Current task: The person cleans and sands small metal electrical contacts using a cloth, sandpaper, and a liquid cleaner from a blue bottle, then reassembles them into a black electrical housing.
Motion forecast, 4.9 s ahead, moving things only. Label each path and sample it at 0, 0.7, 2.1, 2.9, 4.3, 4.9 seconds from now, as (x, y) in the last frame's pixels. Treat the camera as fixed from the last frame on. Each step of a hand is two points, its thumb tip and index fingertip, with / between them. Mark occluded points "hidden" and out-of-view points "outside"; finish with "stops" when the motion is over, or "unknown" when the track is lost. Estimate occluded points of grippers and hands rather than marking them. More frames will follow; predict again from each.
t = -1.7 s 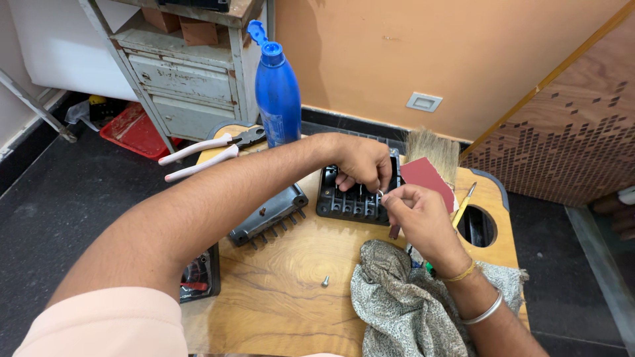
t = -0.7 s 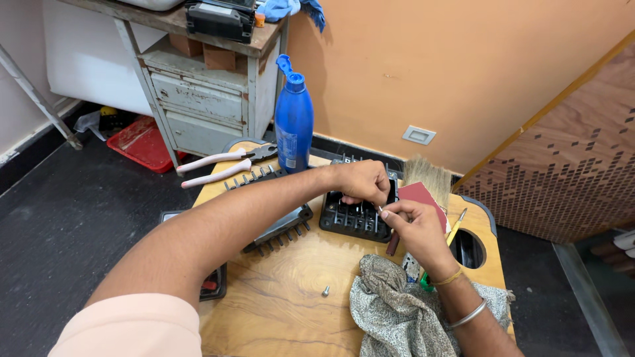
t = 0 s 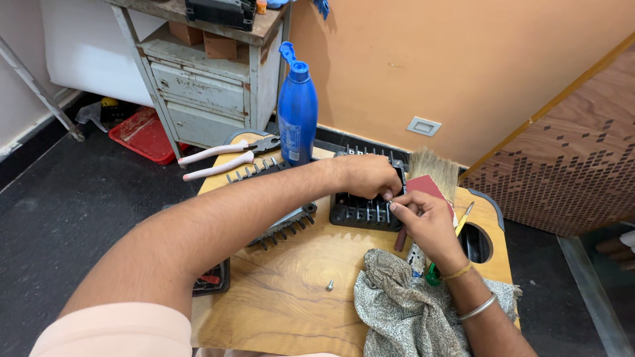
left hand: (382, 195)/(387, 197) (384, 198)/(386, 200) (375, 176)/(381, 166) (371, 184)/(367, 150) (366, 183)/(369, 161) (368, 188)/(368, 168)
right hand: (393, 206)/(390, 207) (393, 217)/(391, 207) (387, 192)/(403, 199) (390, 204)/(380, 199) (383, 203)/(390, 203) (389, 207)/(392, 206)

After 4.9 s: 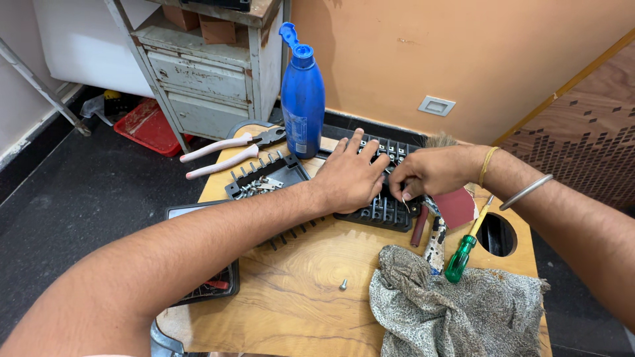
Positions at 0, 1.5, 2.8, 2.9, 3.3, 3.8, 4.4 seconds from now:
right hand: (404, 203)/(407, 202) (406, 202)/(415, 201) (408, 198)/(410, 194) (408, 199)/(408, 194) (409, 197)/(405, 193) (408, 196)/(401, 193) (409, 194)/(415, 170)

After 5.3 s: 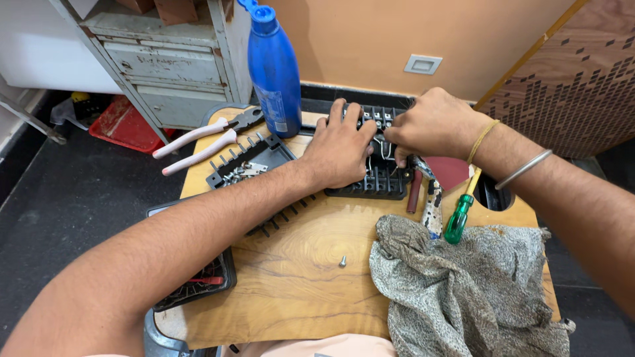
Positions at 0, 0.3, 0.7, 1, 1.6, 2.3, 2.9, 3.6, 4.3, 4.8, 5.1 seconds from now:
small metal contact strip: hidden hidden hidden hidden hidden hidden (420, 208) (408, 189) (406, 189) stops
left hand: (368, 153)/(369, 131) (367, 153)/(370, 131) (366, 157)/(372, 133) (367, 156)/(371, 133) (371, 153)/(371, 133) (370, 199)/(373, 164) (385, 202)/(379, 171) (397, 198)/(382, 168) (399, 196)/(396, 165) (397, 197)/(395, 166) (389, 201)/(398, 165)
right hand: (399, 168)/(402, 139) (398, 166)/(399, 145) (398, 166)/(404, 146) (401, 169)/(396, 158) (409, 146)/(404, 142) (432, 195)/(431, 175) (424, 209)/(428, 199) (419, 193)/(432, 195) (413, 191)/(435, 191) (409, 188)/(432, 186) (406, 186)/(427, 182)

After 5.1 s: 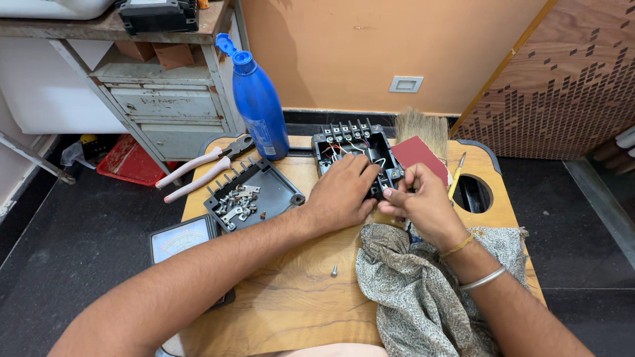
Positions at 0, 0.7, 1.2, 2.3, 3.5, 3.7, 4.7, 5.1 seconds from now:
red sandpaper piece: (420, 160) (420, 160) (420, 160) (420, 160) (429, 167) (429, 171) (427, 189) (427, 183)
left hand: (371, 204)/(376, 170) (372, 208)/(375, 169) (370, 209)/(373, 169) (366, 201)/(376, 164) (392, 195)/(371, 169) (394, 196)/(377, 168) (390, 199)/(377, 175) (387, 199)/(377, 173)
right hand: (388, 190)/(406, 185) (388, 191)/(405, 183) (389, 196)/(408, 182) (408, 196)/(422, 181) (380, 159)/(394, 141) (384, 165)/(399, 143) (389, 165)/(399, 133) (388, 168)/(402, 150)

